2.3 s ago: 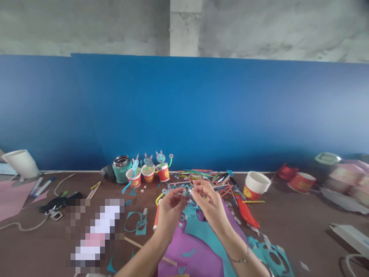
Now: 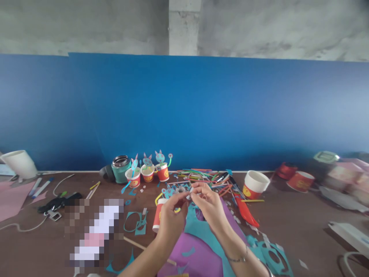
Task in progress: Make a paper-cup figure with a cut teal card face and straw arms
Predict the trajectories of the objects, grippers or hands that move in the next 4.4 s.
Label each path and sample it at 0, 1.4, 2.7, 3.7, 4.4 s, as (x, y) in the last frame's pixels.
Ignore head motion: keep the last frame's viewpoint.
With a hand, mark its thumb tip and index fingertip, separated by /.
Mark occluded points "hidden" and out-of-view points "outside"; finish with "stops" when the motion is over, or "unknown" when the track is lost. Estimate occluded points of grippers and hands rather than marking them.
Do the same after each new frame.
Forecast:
left hand: (189, 203)/(191, 195) (185, 195)/(177, 186) (187, 196)/(182, 191) (185, 200)/(186, 207) (187, 202)/(186, 209)
right hand: (192, 193)/(190, 197) (188, 197)/(186, 201) (190, 195)/(189, 201) (190, 200)/(189, 205) (191, 201)/(191, 205)

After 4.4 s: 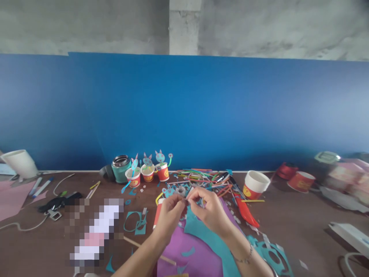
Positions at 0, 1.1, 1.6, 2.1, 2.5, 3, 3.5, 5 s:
paper-cup figure with teal face and yellow straw arms: (157, 215) (157, 215) (172, 205) (172, 213) (179, 222) (179, 222) (181, 224) (186, 220)
small teal card ear: (187, 200) (194, 191) (196, 188) (193, 189) stops
left hand: (187, 202)/(186, 209) (184, 200)/(185, 206) (176, 202)/(174, 191) (174, 220)/(157, 192) (180, 231)/(164, 198) (180, 232)/(164, 199) (182, 234)/(165, 199) (180, 194)/(179, 195)
right hand: (191, 201)/(191, 205) (193, 191)/(193, 196) (198, 191)/(196, 194) (197, 189)/(194, 191) (195, 188)/(193, 189) (194, 190)/(192, 190) (194, 193)/(195, 186) (192, 189)/(194, 200)

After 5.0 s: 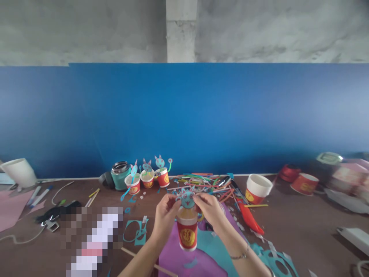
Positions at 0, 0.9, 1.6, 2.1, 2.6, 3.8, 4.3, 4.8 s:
paper-cup figure with teal face and yellow straw arms: (187, 229) (190, 238) (188, 229) (188, 237) (186, 232) (181, 203) (154, 191) (151, 190)
left hand: (181, 200)/(179, 201) (184, 203)/(182, 203) (182, 199)/(176, 191) (182, 198)/(179, 206) (180, 195)/(176, 203) (184, 202)/(174, 186) (158, 187)/(149, 181) unknown
right hand: (192, 195)/(195, 207) (188, 196)/(199, 211) (190, 200)/(190, 200) (188, 201)/(187, 204) (190, 197)/(184, 189) (179, 213)/(183, 196) (186, 209)/(188, 191) (186, 210)/(185, 195)

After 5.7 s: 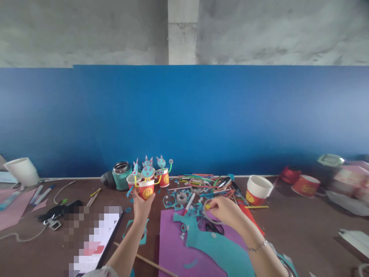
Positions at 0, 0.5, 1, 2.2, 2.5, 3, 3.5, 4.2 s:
paper-cup figure with teal face and yellow straw arms: (146, 189) (147, 189) (156, 188) (147, 186) stops
paper-cup figure with teal face and green straw arm: (164, 178) (164, 178) (164, 178) (164, 178) (164, 178) (184, 175) (172, 177) (170, 178)
large cut teal card sheet: (216, 246) (216, 246) (217, 256) (215, 258) (217, 257) (216, 257) (216, 255) (217, 248)
left hand: (153, 192)/(138, 184) (149, 191)/(135, 185) (162, 195)/(149, 181) (152, 191)/(141, 187) (151, 190)/(137, 187) (180, 180)/(185, 174) (171, 174)/(169, 170) (170, 174)/(170, 170)
right hand: (215, 209)/(213, 213) (218, 216)/(211, 216) (207, 241)/(201, 229) (206, 242)/(200, 231) (206, 242)/(199, 231) (206, 244)/(199, 231) (205, 245)/(199, 231) (207, 223)/(202, 226)

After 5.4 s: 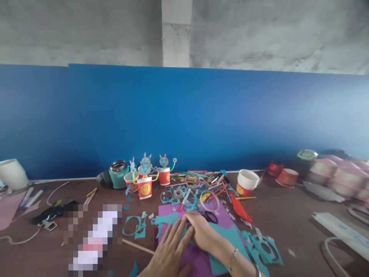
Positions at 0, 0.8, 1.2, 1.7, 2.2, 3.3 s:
large cut teal card sheet: (218, 240) (211, 238) (211, 239) (211, 254) stops
plain red paper cup: (247, 178) (245, 179) (251, 162) (177, 202) (172, 204) (173, 206)
left hand: (187, 264)/(192, 229) (185, 262)/(188, 235) (184, 256)/(185, 231) (183, 204)/(175, 197) (174, 204)/(170, 197) (173, 201)/(168, 194)

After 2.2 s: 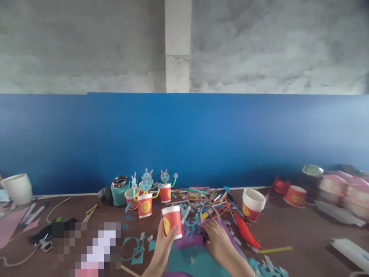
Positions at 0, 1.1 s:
right hand: (212, 244)/(200, 227) (205, 225)/(201, 222)

